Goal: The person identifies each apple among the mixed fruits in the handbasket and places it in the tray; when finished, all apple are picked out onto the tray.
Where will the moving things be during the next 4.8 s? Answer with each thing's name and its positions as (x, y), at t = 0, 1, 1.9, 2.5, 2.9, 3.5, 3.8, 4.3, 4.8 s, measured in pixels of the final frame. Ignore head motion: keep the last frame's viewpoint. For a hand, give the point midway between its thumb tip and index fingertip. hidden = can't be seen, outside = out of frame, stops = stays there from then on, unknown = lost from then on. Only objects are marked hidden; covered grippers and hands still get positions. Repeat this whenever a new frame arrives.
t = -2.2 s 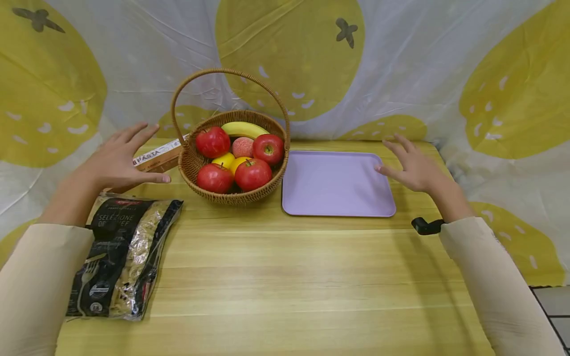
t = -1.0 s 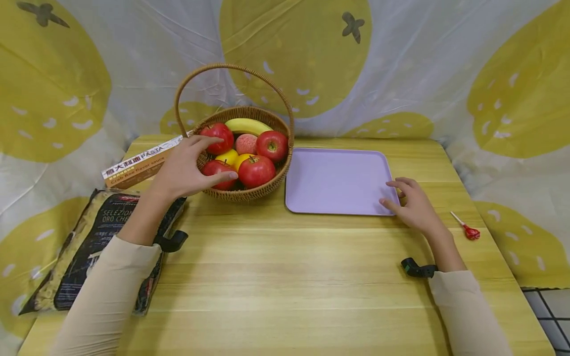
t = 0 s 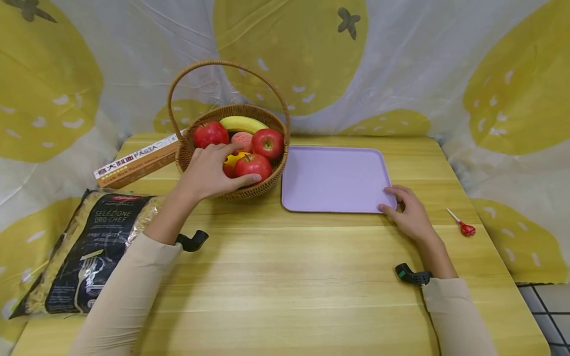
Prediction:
red apple: (253, 168) (253, 167) (286, 156) (329, 153) (322, 154) (314, 152) stops
left hand: (244, 163) (252, 165) (289, 153) (328, 149) (319, 149) (310, 149) (311, 150) (313, 150) (327, 166)
right hand: (379, 198) (381, 197) (383, 199) (383, 199) (386, 200) (390, 199) stops

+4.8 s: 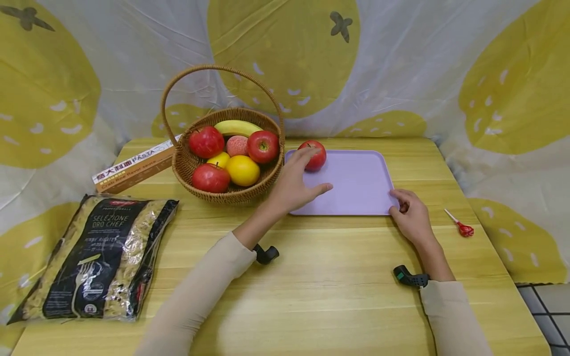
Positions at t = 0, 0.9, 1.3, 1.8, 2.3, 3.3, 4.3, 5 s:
red apple: (263, 146) (263, 146) (263, 146) (263, 146) (263, 146) (264, 147) (251, 140) (279, 136)
left hand: (321, 167) (267, 151) (254, 143) (255, 144) (259, 147) (262, 146) (249, 138) (280, 135)

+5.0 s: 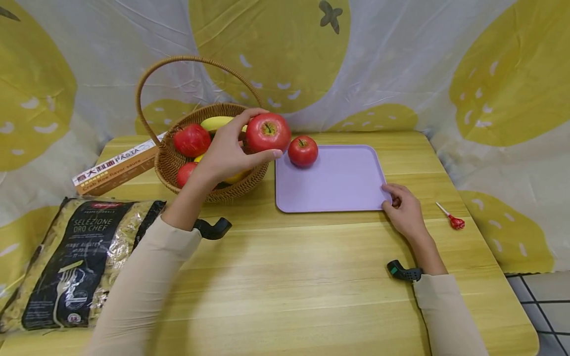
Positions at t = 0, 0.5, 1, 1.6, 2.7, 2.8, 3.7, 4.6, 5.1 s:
red apple: (268, 133) (312, 135) (333, 144) (343, 154) stops
left hand: (269, 132) (308, 133) (331, 142) (338, 151) (333, 156) (333, 160) (234, 133) (189, 126) (180, 125)

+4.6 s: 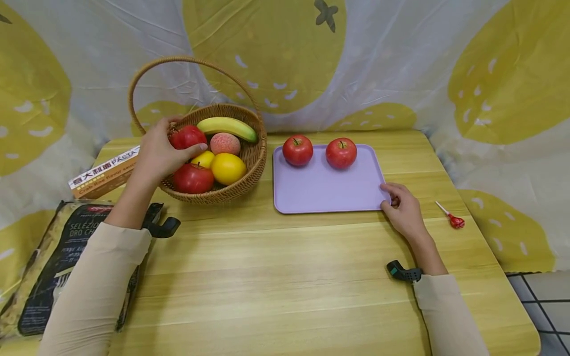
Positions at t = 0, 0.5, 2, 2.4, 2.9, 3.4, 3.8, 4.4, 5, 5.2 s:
red apple: (188, 138) (189, 138) (198, 139) (204, 139) (219, 139) (248, 153) (274, 163) (307, 179) (304, 183) (302, 182)
left hand: (184, 127) (176, 127) (195, 133) (204, 133) (220, 133) (250, 149) (278, 161) (310, 178) (304, 181) (303, 180)

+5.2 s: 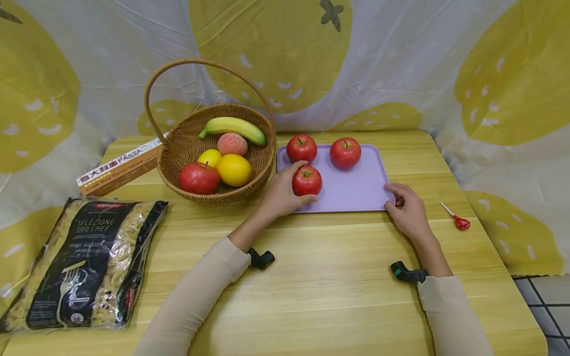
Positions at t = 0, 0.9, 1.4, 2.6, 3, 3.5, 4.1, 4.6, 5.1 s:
red apple: (199, 178) (199, 178) (199, 178) (199, 178) (199, 178) (205, 177) (208, 177) (212, 173) (209, 165)
left hand: (307, 179) (300, 188) (271, 174) (195, 164) (197, 164) (203, 167) (206, 173) (210, 176) (212, 165)

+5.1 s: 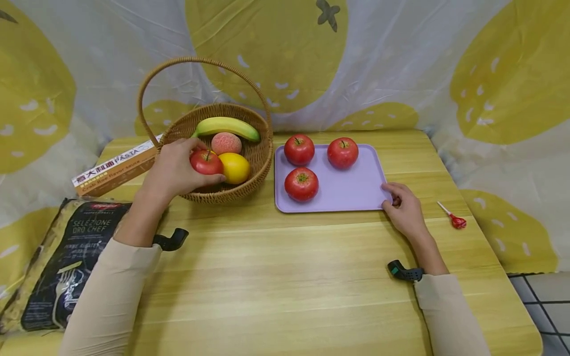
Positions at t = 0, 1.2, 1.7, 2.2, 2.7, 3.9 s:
red apple: (206, 165) (265, 162) (319, 172) (347, 174) (349, 181) (345, 182)
left hand: (209, 165) (268, 160) (324, 171) (349, 169) (350, 174) (342, 181)

